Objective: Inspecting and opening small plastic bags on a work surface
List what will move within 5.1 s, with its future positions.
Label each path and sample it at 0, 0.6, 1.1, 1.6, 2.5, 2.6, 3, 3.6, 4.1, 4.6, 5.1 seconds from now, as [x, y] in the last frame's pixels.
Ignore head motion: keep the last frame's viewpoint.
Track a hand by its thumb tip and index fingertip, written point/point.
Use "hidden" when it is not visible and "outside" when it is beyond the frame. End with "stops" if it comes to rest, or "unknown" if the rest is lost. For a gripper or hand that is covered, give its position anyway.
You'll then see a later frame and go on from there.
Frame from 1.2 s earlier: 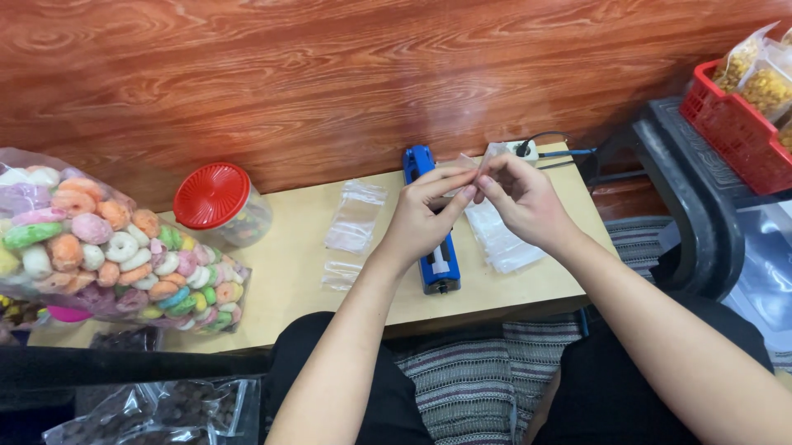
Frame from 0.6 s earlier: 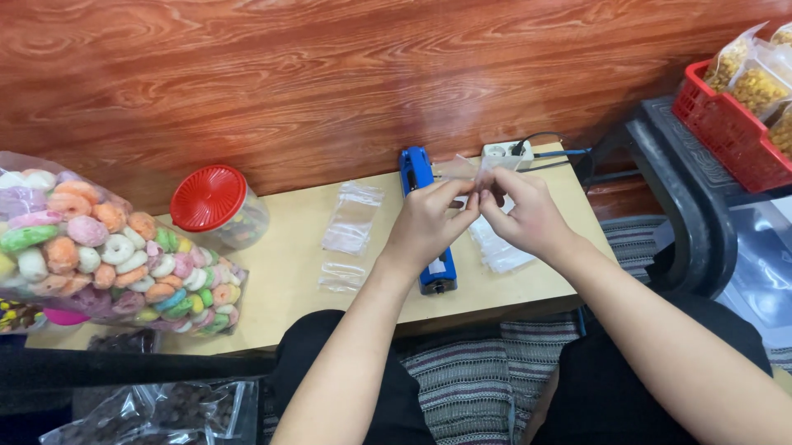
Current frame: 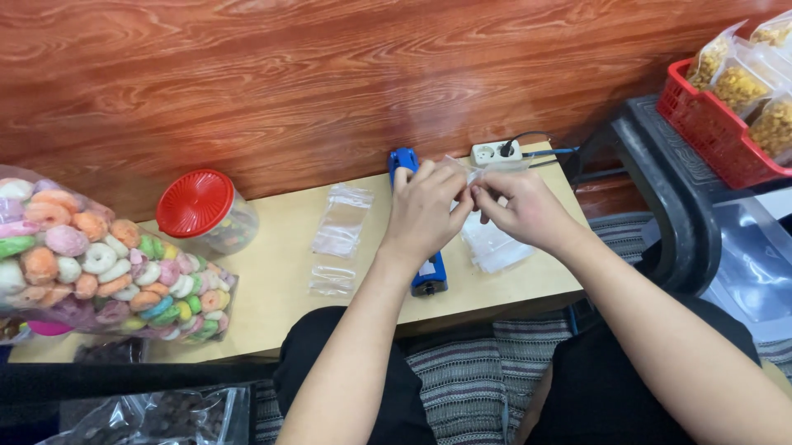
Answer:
small clear plastic zip bag: [468, 177] [458, 173] [483, 164] [471, 160] [441, 134] [415, 146] [379, 150] [392, 155] [409, 170] [402, 174] [413, 171]
left hand: [468, 188]/[458, 201] [470, 192]/[461, 206] [468, 192]/[456, 204] [462, 186]/[451, 201] [452, 151]/[407, 132] [442, 145]/[468, 140] [402, 128]/[414, 130] [366, 133]/[401, 105] [329, 137]/[375, 100] [368, 132]/[390, 107] [407, 142]/[422, 125]
right hand: [473, 187]/[474, 204] [473, 192]/[472, 197] [471, 192]/[480, 204] [468, 200]/[474, 201] [480, 166]/[460, 165] [456, 181]/[440, 180] [437, 195]/[429, 196] [448, 220]/[401, 193] [452, 227]/[403, 190] [450, 232]/[399, 195] [450, 223]/[417, 195]

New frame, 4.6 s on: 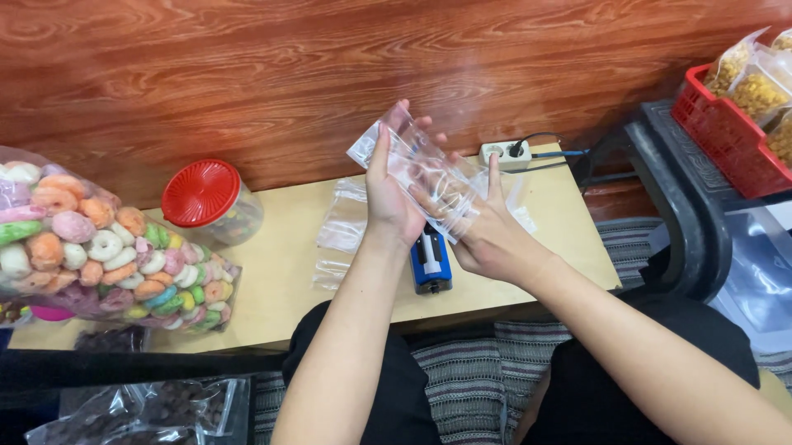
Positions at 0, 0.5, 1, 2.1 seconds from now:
small clear plastic zip bag: [415, 171] [426, 169] [423, 174] [434, 171]
left hand: [382, 127]/[405, 102] [421, 139]/[436, 121] [383, 129]/[413, 114] [345, 143]/[430, 114]
right hand: [460, 231]/[411, 192] [460, 222]/[429, 193] [454, 224]/[418, 194] [464, 222]/[421, 192]

